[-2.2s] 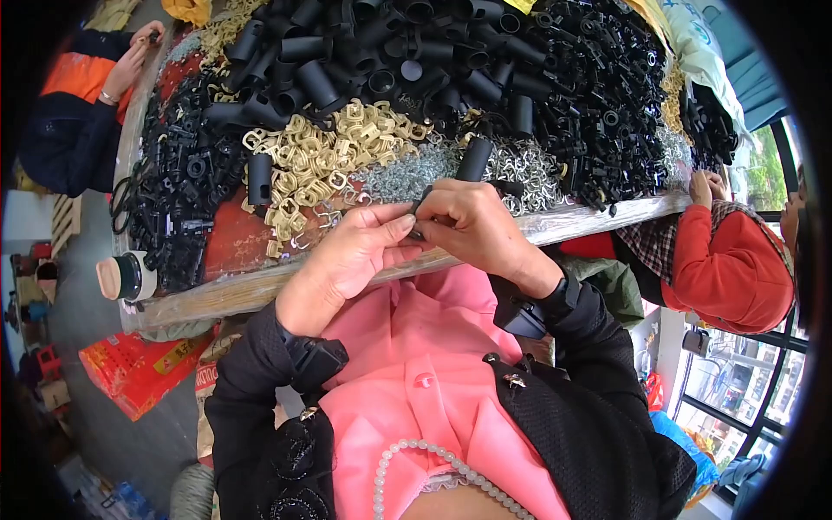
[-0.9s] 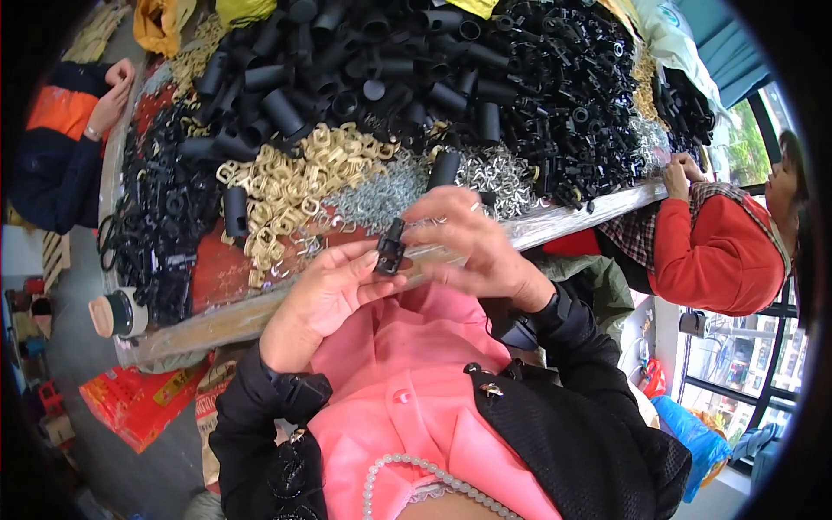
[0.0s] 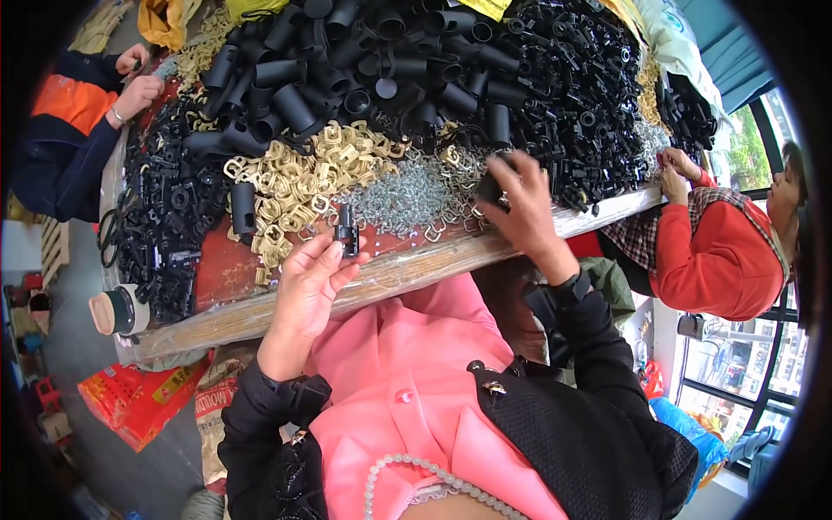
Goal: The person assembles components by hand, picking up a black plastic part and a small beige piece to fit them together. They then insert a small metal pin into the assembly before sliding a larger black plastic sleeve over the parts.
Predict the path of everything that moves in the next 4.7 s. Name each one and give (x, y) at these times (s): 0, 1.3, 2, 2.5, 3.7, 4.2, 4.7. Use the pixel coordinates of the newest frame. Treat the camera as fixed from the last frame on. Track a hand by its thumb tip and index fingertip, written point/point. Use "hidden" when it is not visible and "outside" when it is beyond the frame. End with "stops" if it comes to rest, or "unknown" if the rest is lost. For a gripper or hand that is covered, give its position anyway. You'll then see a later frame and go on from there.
black plastic latch body: (346, 233) (390, 225) (399, 235) (406, 251) (249, 275) (306, 263) (356, 240)
black plastic sleeve: (493, 183) (499, 129) stops
U-shaped metal pin: hidden (468, 201) (423, 238) (429, 257) hidden hidden hidden
small beige plastic piece: hidden hidden hidden hidden hidden (333, 267) (384, 247)
left hand: (335, 245)/(348, 231) (372, 236)/(387, 221) (378, 247)/(400, 229) (385, 265)/(405, 245) (243, 287)/(246, 270) (293, 279)/(304, 258) (343, 257)/(354, 238)
right hand: (490, 191)/(497, 149) (468, 200)/(473, 212) (433, 246)/(435, 249) (435, 260)/(445, 257) (302, 260)/(295, 247) (327, 257)/(333, 268) (397, 248)/(395, 237)

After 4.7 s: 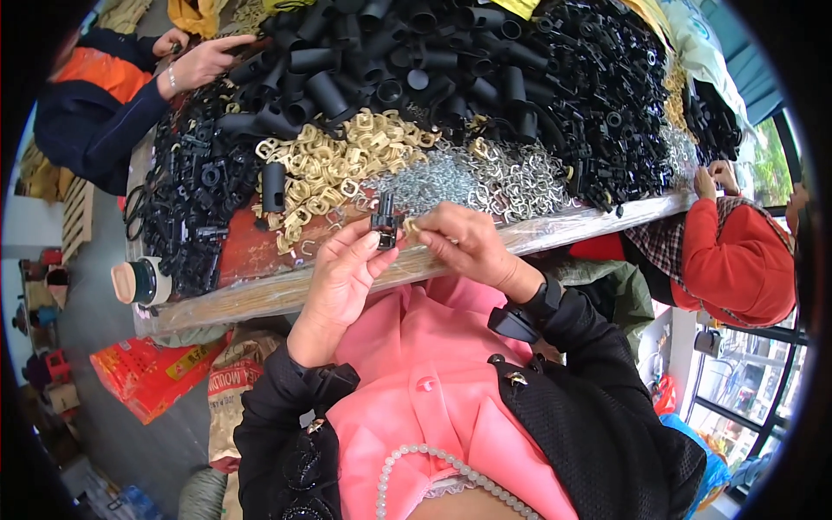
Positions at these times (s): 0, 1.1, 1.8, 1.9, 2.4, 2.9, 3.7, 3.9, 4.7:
black plastic latch body: (383, 222) (357, 237) (377, 236) (375, 240) (406, 219) (425, 238) (432, 219) (419, 220) (420, 236)
black plastic sleeve: (526, 125) (526, 125) (526, 125) (526, 125) (526, 125) (526, 125) (528, 119) (524, 122) (462, 233)
small beige plastic piece: (411, 230) (356, 244) (376, 247) (375, 250) (404, 227) (422, 248) (422, 226) (413, 228) hidden
U-shaped metal pin: hidden hidden hidden (518, 177) (421, 232) (433, 254) hidden hidden hidden
left hand: (370, 237)/(381, 220) (350, 248)/(362, 236) (367, 248)/(376, 237) (365, 252)/(374, 240) (401, 236)/(404, 217) (418, 254)/(425, 237) (418, 226)/(431, 225) (408, 227)/(418, 220) (423, 232)/(432, 221)
right hand: (423, 233)/(422, 222) (513, 169)/(514, 161) (523, 163)/(528, 168) (523, 167)/(522, 170) (430, 228)/(424, 231) (437, 256)/(443, 252) (523, 128)/(541, 120) (532, 142)/(546, 126) (485, 240)/(473, 217)

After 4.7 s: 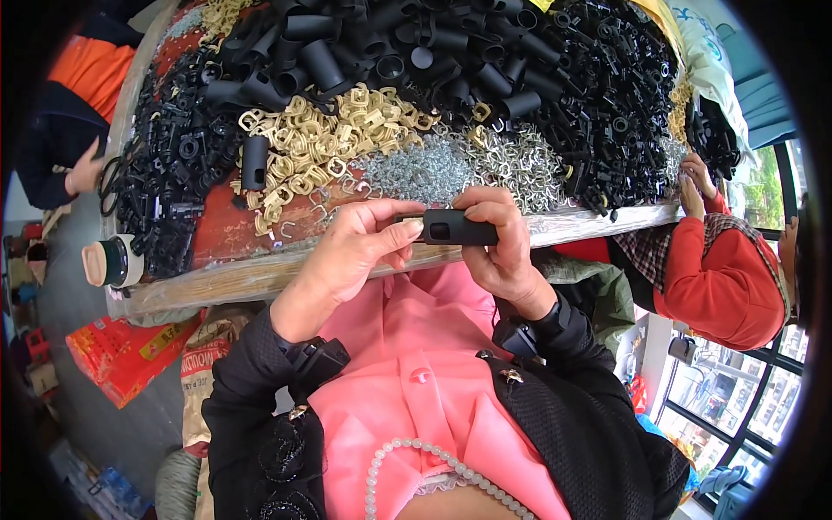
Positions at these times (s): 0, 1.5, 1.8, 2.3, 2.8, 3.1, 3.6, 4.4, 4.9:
black plastic latch body: hidden hidden (185, 223) (205, 231) (302, 233) (369, 204) (416, 222) (401, 218) (387, 205)
left hand: (416, 222)/(425, 210) (182, 233)/(166, 218) (184, 231)/(171, 216) (187, 236)/(193, 225) (284, 215)/(312, 214) (394, 212)/(393, 202) (412, 221)/(424, 199) (419, 204)/(416, 198) (415, 206)/(413, 211)
right hand: (479, 234)/(471, 210) (601, 280)/(607, 275) (486, 219)/(484, 211) (427, 213)/(430, 208) (443, 198)/(442, 190) (442, 196)/(437, 194) (434, 202)/(434, 199) (434, 199)/(428, 211) (426, 213)/(432, 204)

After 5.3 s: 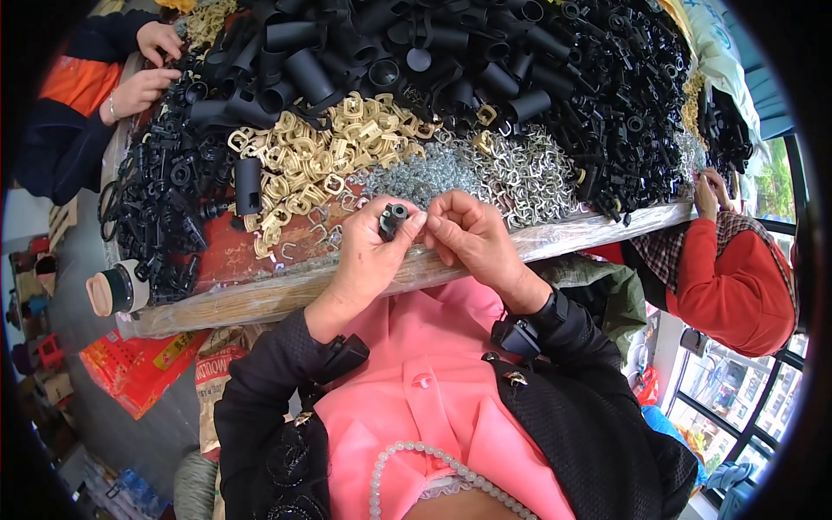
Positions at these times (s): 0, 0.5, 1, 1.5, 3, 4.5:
black plastic latch body: (393, 220) (395, 230) (384, 219) (395, 232) (430, 255) (433, 234)
left hand: (421, 214)/(417, 218) (424, 230)/(421, 236) (415, 221)/(416, 225) (430, 235)/(424, 234) (413, 263)/(434, 247) (411, 242)/(431, 230)
right hand: (432, 219)/(432, 223) (432, 241)/(438, 237) (437, 218)/(429, 225) (443, 231)/(433, 239) (442, 272)/(444, 264) (503, 207)/(497, 211)

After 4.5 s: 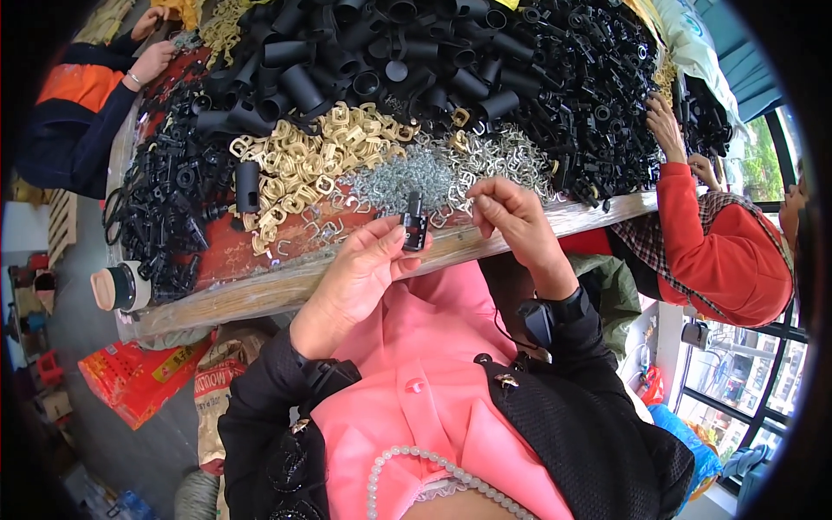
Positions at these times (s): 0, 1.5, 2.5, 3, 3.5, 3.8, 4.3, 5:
black plastic latch body: (415, 222) (414, 228) (405, 232) (415, 239) (425, 256) (395, 239) (377, 226) (418, 212)
U-shaped metal pin: (467, 204) (434, 227) (427, 245) (423, 254) hidden hidden hidden hidden
left hand: (394, 230)/(413, 221) (396, 240)/(413, 229) (380, 239)/(409, 235) (394, 248)/(412, 236) (415, 270)/(428, 259) (383, 252)/(399, 240) (366, 238)/(379, 230) (409, 227)/(426, 219)
right hand: (479, 196)/(475, 201) (441, 234)/(446, 235) (439, 240)/(437, 238) (430, 250)/(434, 248) (429, 271)/(439, 263) (443, 207)/(450, 196) (473, 148)/(475, 141) (457, 202)/(452, 185)

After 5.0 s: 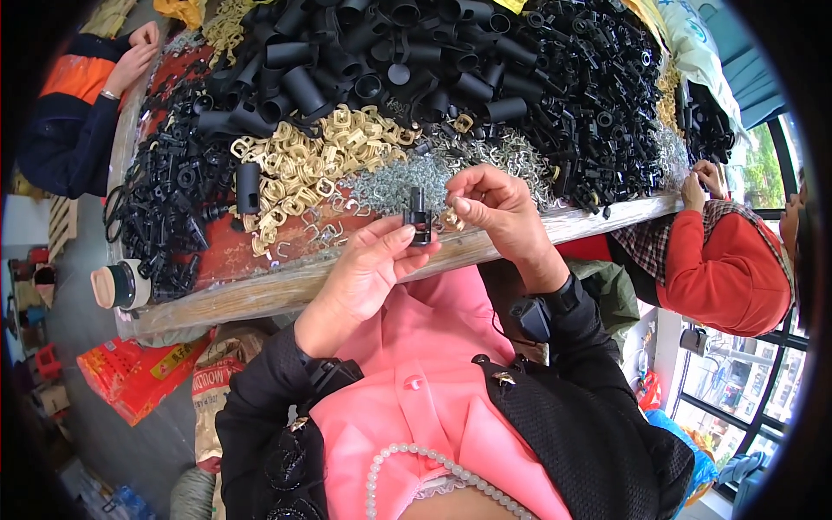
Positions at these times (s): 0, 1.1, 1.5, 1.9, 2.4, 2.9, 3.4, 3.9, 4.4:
black plastic latch body: (417, 217) (397, 203) (412, 212) (386, 195) (411, 238) (344, 228) (388, 207) (417, 256) (403, 273)
small beige plastic piece: (452, 217) (426, 216) (428, 218) (425, 204) (438, 229) (518, 324) (450, 202) (421, 275) (404, 284)
left hand: (409, 232)/(425, 224) (391, 217)/(400, 209) (406, 229)/(410, 214) (384, 209)/(387, 197) (410, 264)/(413, 225) (343, 247)/(348, 227) (378, 225)/(390, 202) (397, 272)/(414, 251) (388, 289)/(404, 272)
right hand: (457, 207)/(452, 191) (434, 215)/(433, 206) (431, 214)/(434, 207) (435, 199)/(429, 195) (446, 215)/(436, 216) (535, 246)/(511, 229) (465, 192)/(451, 188) (437, 271)/(432, 259) (434, 281)/(436, 253)

